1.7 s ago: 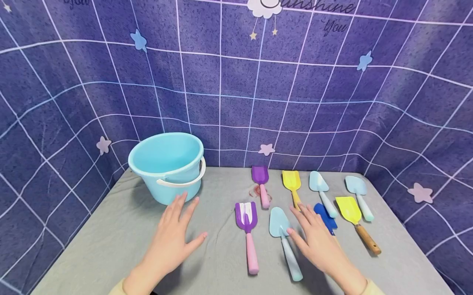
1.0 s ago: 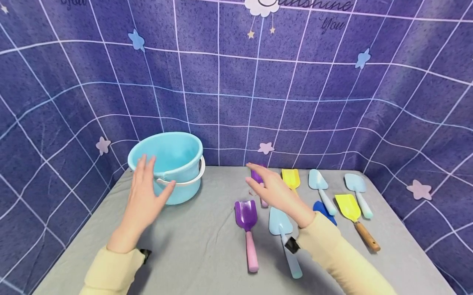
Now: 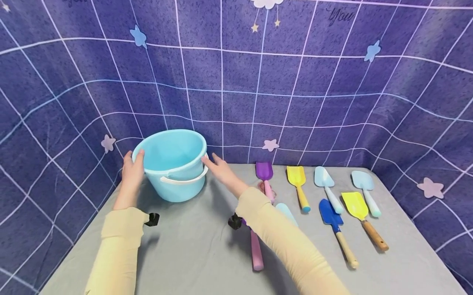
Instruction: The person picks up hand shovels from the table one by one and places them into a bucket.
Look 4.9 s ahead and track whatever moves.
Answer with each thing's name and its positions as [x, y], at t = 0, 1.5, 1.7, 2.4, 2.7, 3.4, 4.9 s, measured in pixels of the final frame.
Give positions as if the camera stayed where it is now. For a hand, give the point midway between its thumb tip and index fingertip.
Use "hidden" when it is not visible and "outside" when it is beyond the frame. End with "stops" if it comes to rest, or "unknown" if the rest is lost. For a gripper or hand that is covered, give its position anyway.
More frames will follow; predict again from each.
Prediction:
light blue bucket with white handle: [172, 165] [178, 169] [181, 175] [193, 199] [191, 201] stops
left hand: [128, 150] [132, 160] [136, 165] [143, 190] [140, 195] [149, 180] [153, 181]
right hand: [204, 155] [203, 162] [208, 170] [224, 195] [222, 200] [242, 202] [256, 240]

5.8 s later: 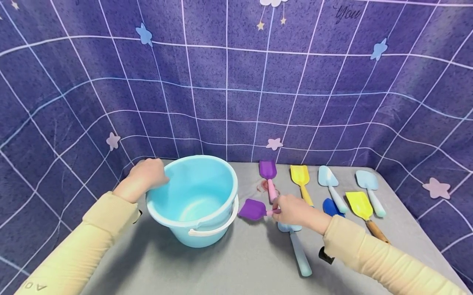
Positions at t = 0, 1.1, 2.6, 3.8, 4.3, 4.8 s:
purple shovel with pink handle: [270, 213] [270, 173] [221, 176] [209, 209] stops
right hand: [268, 215] [270, 173] [219, 173] [204, 200] [206, 206] [209, 203]

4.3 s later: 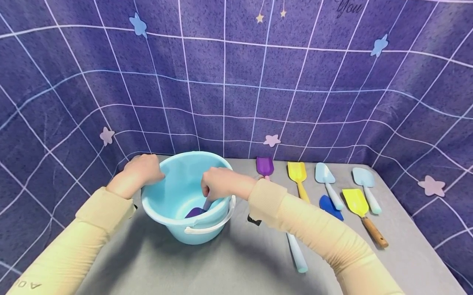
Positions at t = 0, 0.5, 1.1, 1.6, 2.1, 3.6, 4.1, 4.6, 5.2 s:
right hand: [203, 204] [205, 200] [203, 190] [203, 188] [214, 175] [279, 204] [287, 223] [290, 247] [293, 251]

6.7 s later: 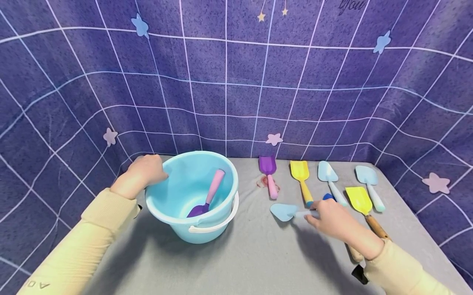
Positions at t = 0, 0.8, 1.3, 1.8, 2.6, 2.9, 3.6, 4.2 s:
light blue pointed trowel: [302, 214] [297, 193] [290, 177] [274, 159] [238, 158] [223, 168] [205, 190] [203, 193]
right hand: [302, 214] [300, 193] [296, 176] [281, 159] [246, 157] [231, 164] [209, 184] [200, 188]

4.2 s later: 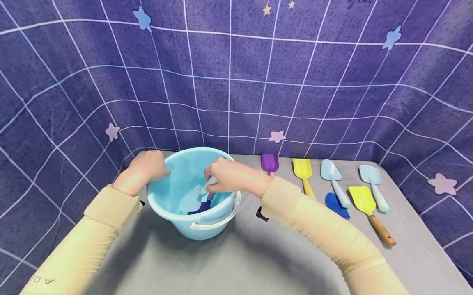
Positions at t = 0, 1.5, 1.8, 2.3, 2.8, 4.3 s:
light blue pointed trowel: [205, 191] [205, 195] [207, 196] [210, 197] [207, 207] [207, 207]
right hand: [202, 186] [203, 193] [206, 192] [208, 186] [214, 177] [263, 160]

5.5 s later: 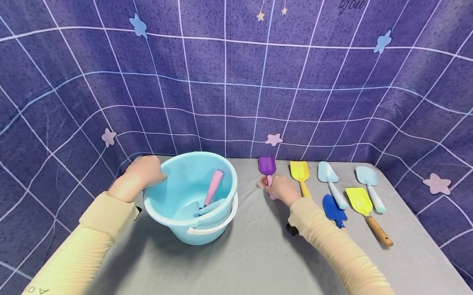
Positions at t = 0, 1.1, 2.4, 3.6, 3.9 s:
purple shovel with pink handle: [269, 177] [272, 176] [274, 163] [262, 155] [252, 153]
right hand: [264, 187] [272, 181] [272, 166] [265, 155] [263, 152]

